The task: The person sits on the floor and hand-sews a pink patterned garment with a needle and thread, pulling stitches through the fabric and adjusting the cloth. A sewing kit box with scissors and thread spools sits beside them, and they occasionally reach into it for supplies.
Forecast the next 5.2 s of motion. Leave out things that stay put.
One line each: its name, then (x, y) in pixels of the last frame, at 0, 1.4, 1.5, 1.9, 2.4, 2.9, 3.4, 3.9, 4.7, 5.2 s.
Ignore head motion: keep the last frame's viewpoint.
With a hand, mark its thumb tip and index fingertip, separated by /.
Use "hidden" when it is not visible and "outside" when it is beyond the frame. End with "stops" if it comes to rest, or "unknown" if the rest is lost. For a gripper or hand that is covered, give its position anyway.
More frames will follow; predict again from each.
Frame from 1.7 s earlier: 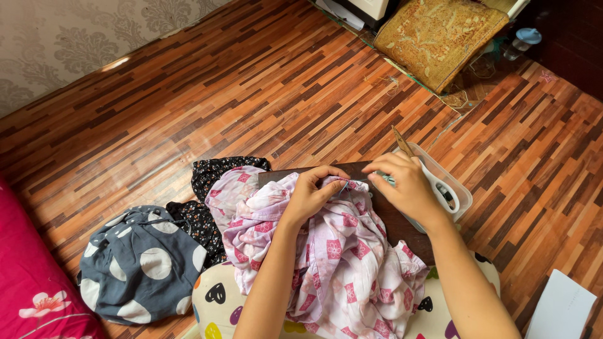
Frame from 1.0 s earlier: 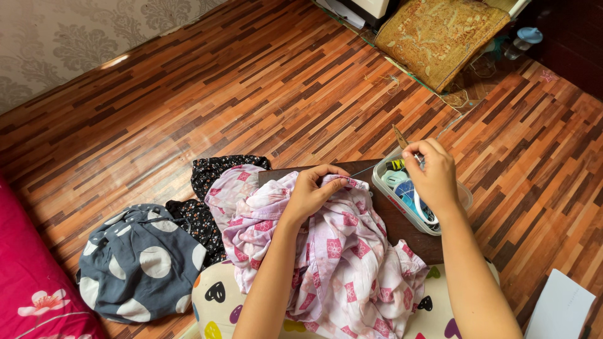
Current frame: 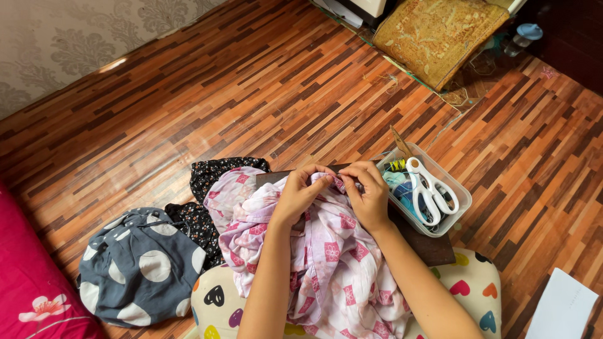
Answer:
needle with blue thread: (338, 176) (340, 180) (340, 179) (339, 180) (338, 179) (335, 176) (349, 170) (393, 155) (380, 168) (340, 173)
right hand: (345, 175)/(345, 171) (348, 182)/(344, 177) (348, 182)/(345, 176) (346, 183)/(343, 177) (345, 183)/(343, 177) (343, 180)/(340, 174) (359, 168)/(358, 167) (405, 158)/(404, 154) (405, 156)/(402, 154) (343, 182)/(346, 172)

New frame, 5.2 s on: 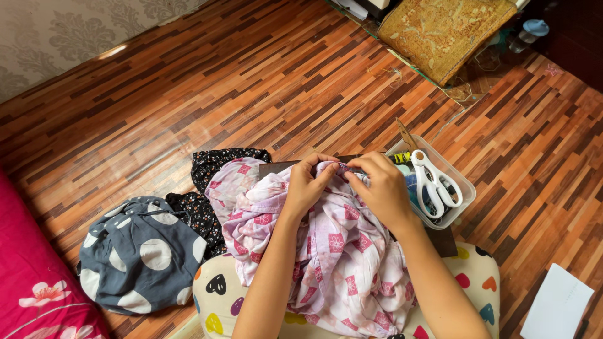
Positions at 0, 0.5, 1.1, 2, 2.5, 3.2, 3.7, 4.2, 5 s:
needle with blue thread: (345, 167) (365, 158) (394, 162) (346, 166) (346, 163) (345, 164) (349, 166) (350, 171) (348, 175)
left hand: (336, 166)/(337, 164) (339, 165)/(339, 164) (337, 165)/(337, 164) (339, 167)/(341, 165) (339, 167)/(341, 165) (340, 169)/(341, 166) (342, 171)/(344, 170) (342, 173)/(346, 173) (340, 176)/(344, 176)
right hand: (348, 175)/(351, 166) (369, 162)/(367, 159) (411, 159)/(406, 156) (354, 172)/(352, 165) (359, 177)/(351, 164) (357, 176)/(350, 163) (356, 172)/(354, 166) (362, 180)/(354, 171) (353, 180)/(351, 173)

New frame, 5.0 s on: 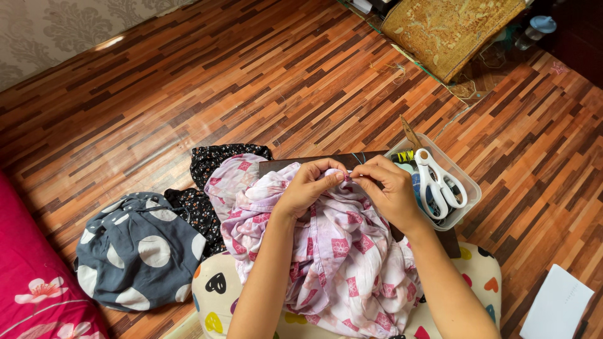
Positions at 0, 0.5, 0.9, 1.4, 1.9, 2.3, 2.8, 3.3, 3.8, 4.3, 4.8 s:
needle with blue thread: (351, 174) (343, 169) (346, 172) (429, 148) (366, 162) (349, 163) (435, 154) (355, 166) (359, 165) (384, 170) (342, 162)
left hand: (342, 175)/(346, 175) (343, 173)/(344, 173) (347, 179)/(345, 177) (339, 168)/(340, 170) (341, 169)/(343, 170) (342, 169)/(344, 170) (333, 159)/(335, 160) (333, 160)/(335, 161) (333, 159)/(335, 159) (333, 160)/(335, 161) (338, 166)/(340, 163)
right hand: (355, 179)/(354, 172) (351, 177)/(348, 168) (348, 173)/(350, 170) (465, 153)/(465, 152) (378, 173)/(374, 161) (356, 169)/(359, 166) (445, 147)/(444, 147) (362, 172)/(365, 162) (366, 171)/(370, 168) (394, 171)/(395, 169) (346, 164)/(345, 158)

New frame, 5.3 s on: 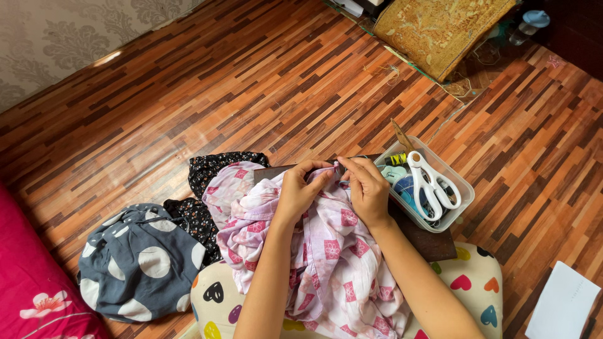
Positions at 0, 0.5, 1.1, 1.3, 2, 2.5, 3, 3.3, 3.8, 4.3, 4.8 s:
needle with blue thread: (337, 163) (337, 167) (333, 166) (333, 166) (334, 165) (336, 167) (337, 170) (339, 172) (338, 175) (338, 177) (332, 169)
right hand: (352, 168)/(343, 156) (344, 172)/(343, 168) (342, 176)/(335, 166) (342, 177)/(335, 165) (344, 177)/(337, 164) (343, 176)/(340, 166) (345, 175)/(342, 168) (352, 180)/(344, 171) (356, 185)/(342, 174) (345, 181)/(342, 176) (337, 174)/(335, 164)

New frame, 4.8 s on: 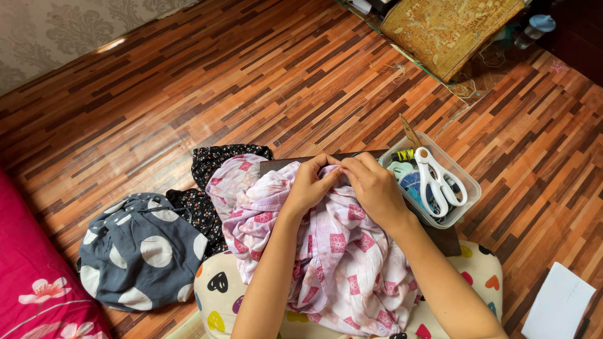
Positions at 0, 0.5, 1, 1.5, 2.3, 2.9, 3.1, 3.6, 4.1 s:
needle with blue thread: (340, 165) (344, 169) (364, 165) (455, 139) (371, 158) (366, 162) (348, 162) (377, 158) (397, 163)
left hand: (341, 170)/(342, 169) (345, 175)/(342, 170) (341, 164)/(341, 165) (334, 160)/(335, 160) (336, 162)/(337, 162) (334, 160)/(336, 160) (337, 161)/(338, 161) (333, 158)/(334, 159) (332, 157)/(334, 158)
right hand: (345, 170)/(344, 160) (346, 173)/(346, 168) (385, 153)/(381, 153) (477, 147)/(488, 143) (380, 155)/(377, 156) (370, 166)/(371, 161) (348, 171)/(353, 160) (384, 159)/(385, 162) (404, 166)/(405, 169)

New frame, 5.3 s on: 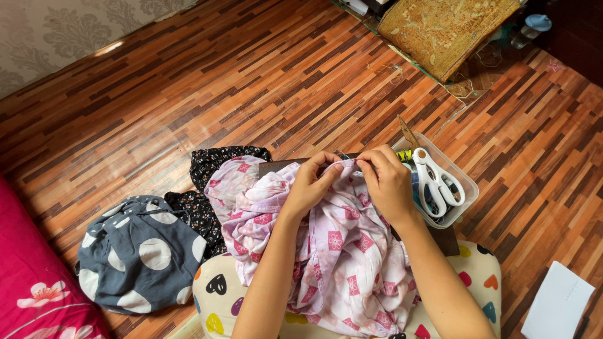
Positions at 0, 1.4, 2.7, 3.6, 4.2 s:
needle with blue thread: (353, 159) (344, 161) (335, 155) (345, 167) (344, 169)
left hand: (341, 166)/(341, 166) (338, 166)/(339, 161) (333, 161)/(329, 159) (336, 170)/(339, 170) (338, 172)/(340, 173)
right hand: (360, 159)/(361, 158) (357, 171)/(349, 160) (344, 164)/(339, 155) (356, 174)/(349, 166) (361, 179)/(349, 169)

